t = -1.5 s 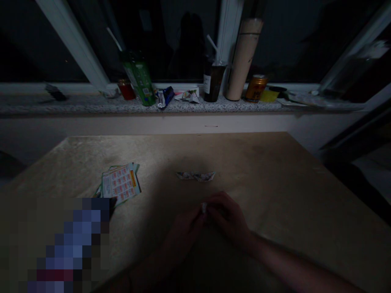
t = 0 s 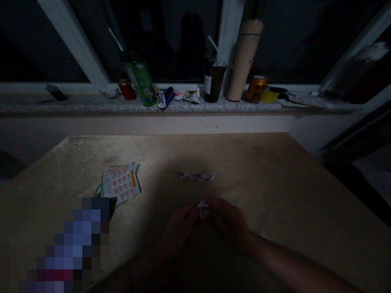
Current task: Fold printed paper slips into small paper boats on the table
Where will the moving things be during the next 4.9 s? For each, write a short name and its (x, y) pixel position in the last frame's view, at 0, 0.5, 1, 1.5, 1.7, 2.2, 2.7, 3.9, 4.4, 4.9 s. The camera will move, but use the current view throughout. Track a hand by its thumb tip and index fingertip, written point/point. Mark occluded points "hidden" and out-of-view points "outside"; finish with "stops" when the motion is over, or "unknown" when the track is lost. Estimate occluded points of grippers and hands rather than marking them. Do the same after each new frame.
folded printed paper boat: (203, 209) (200, 205) (202, 208) (203, 215) (206, 219) (207, 222) (210, 227) (209, 212) (208, 209) (206, 217)
left hand: (201, 208)/(206, 216) (206, 213)/(204, 218) (207, 216)/(206, 222) (210, 223)/(213, 242) (213, 228)/(213, 248) (213, 230)/(210, 246) (214, 235)/(206, 251) (201, 212)/(202, 223) (201, 212)/(202, 216) (199, 213)/(201, 220)
right hand: (212, 213)/(204, 201) (210, 216)/(200, 209) (208, 211)/(201, 211) (209, 212)/(213, 223) (205, 217)/(214, 230) (205, 214)/(212, 230) (204, 213)/(213, 231) (205, 222)/(213, 231) (204, 217)/(209, 229) (203, 225)/(214, 235)

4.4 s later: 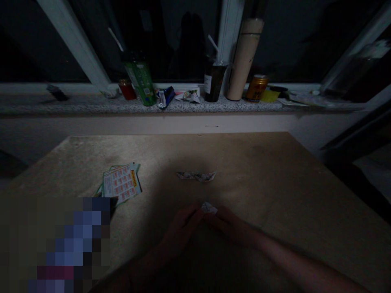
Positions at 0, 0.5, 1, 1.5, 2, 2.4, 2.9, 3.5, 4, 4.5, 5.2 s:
folded printed paper boat: (209, 208) (207, 216) (205, 212) (205, 215) (206, 214) (205, 214) (204, 212) (205, 217) (206, 214) (205, 212) (201, 208)
left hand: (201, 211)/(203, 215) (200, 212)/(202, 219) (210, 222)/(207, 230) (210, 225)/(205, 237) (201, 210)/(206, 208) (200, 209)/(205, 209) (201, 210)/(204, 211) (199, 209)/(199, 211) (196, 210)/(200, 212) (207, 220)/(200, 209) (205, 213)/(191, 206)
right hand: (205, 217)/(210, 228) (204, 224)/(215, 234) (207, 211)/(206, 224) (207, 210)/(207, 214) (205, 212)/(206, 216) (203, 215)/(201, 213) (203, 215)/(201, 214) (207, 212)/(204, 216) (209, 206)/(208, 210) (213, 204)/(215, 208) (214, 206)/(216, 210)

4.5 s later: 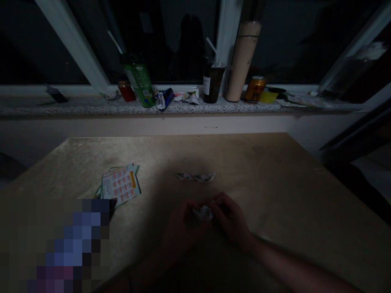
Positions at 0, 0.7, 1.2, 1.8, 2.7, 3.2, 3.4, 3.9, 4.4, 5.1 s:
folded printed paper boat: (204, 213) (200, 209) (199, 208) (198, 208) (202, 211) (202, 212) (202, 212) (204, 215) (204, 213) (207, 213)
left hand: (207, 222)/(200, 211) (204, 214)/(190, 207) (203, 210)/(188, 199) (202, 208)/(188, 192) (202, 217)/(202, 207) (203, 214)/(201, 213) (203, 214)/(202, 212) (204, 219)/(202, 224) (203, 214)/(200, 231) (204, 213)/(197, 238)
right hand: (212, 206)/(214, 209) (213, 207)/(215, 211) (212, 205)/(213, 208) (213, 205)/(214, 209) (205, 218)/(203, 210) (205, 214)/(203, 216) (206, 213)/(205, 216) (205, 213)/(207, 219) (205, 219)/(202, 231) (207, 216)/(206, 222)

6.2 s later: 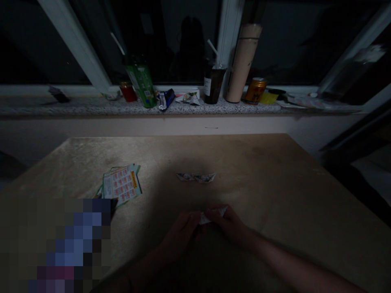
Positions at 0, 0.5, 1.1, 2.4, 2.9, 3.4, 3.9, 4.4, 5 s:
folded printed paper boat: (210, 216) (207, 213) (205, 212) (207, 204) (208, 206) (207, 211) (206, 211) (207, 202) (207, 205)
left hand: (201, 210)/(201, 232) (197, 207)/(197, 227) (206, 214)/(203, 232) (190, 201)/(198, 224) (192, 202)/(198, 224) (195, 201)/(196, 229) (191, 199)/(195, 226) (192, 201)/(191, 189) (198, 206)/(199, 199)
right hand: (207, 210)/(206, 224) (209, 206)/(210, 220) (215, 201)/(215, 218) (216, 206)/(208, 201) (225, 199)/(210, 197) (219, 201)/(205, 200) (218, 198)/(206, 199) (221, 196)/(209, 202) (219, 197)/(218, 202)

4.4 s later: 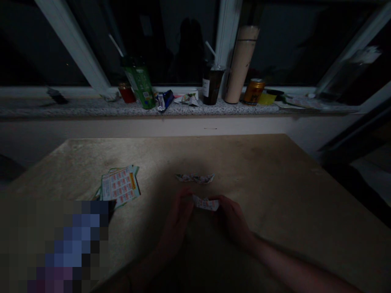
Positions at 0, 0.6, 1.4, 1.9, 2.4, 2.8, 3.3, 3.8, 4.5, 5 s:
folded printed paper boat: (206, 203) (206, 206) (220, 187) (222, 175) (220, 178) (219, 178) (221, 179) (221, 180) (222, 183) (224, 184)
left hand: (191, 202)/(190, 190) (197, 207)/(198, 201) (211, 195)/(216, 193) (214, 178)/(219, 178) (213, 179)/(215, 182) (212, 179)/(215, 181) (213, 179)/(216, 180) (212, 181)/(216, 176) (192, 215)/(198, 202) (183, 230)/(187, 207)
right hand: (219, 197)/(208, 203) (218, 198)/(217, 203) (232, 182)/(230, 182) (236, 173)/(232, 176) (233, 173)/(229, 176) (233, 173)/(228, 176) (234, 173)/(230, 176) (235, 174)/(231, 177) (229, 185)/(226, 184) (203, 218)/(192, 209)

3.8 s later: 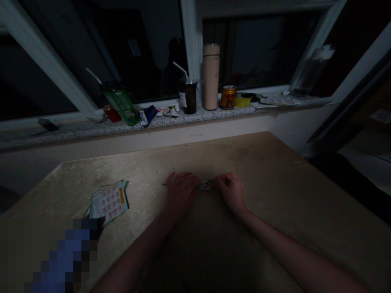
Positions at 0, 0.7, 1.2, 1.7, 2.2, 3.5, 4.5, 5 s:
flat printed paper slip: (110, 203) (110, 203) (110, 203) (110, 203) (110, 203) (108, 209) (136, 218) (152, 222)
left hand: (197, 187)/(201, 182) (179, 224)/(185, 209) (172, 240)/(175, 216) (159, 246)/(160, 222) (148, 245)/(144, 224) (141, 249)/(138, 226) (152, 255)/(160, 236) (162, 259)/(166, 229)
right hand: (219, 177)/(217, 180) (212, 189)/(210, 189) (190, 225)/(178, 217) (174, 237)/(161, 223) (150, 235)/(139, 224) (127, 220)/(122, 218) (162, 235)/(149, 232) (179, 239)/(166, 237)

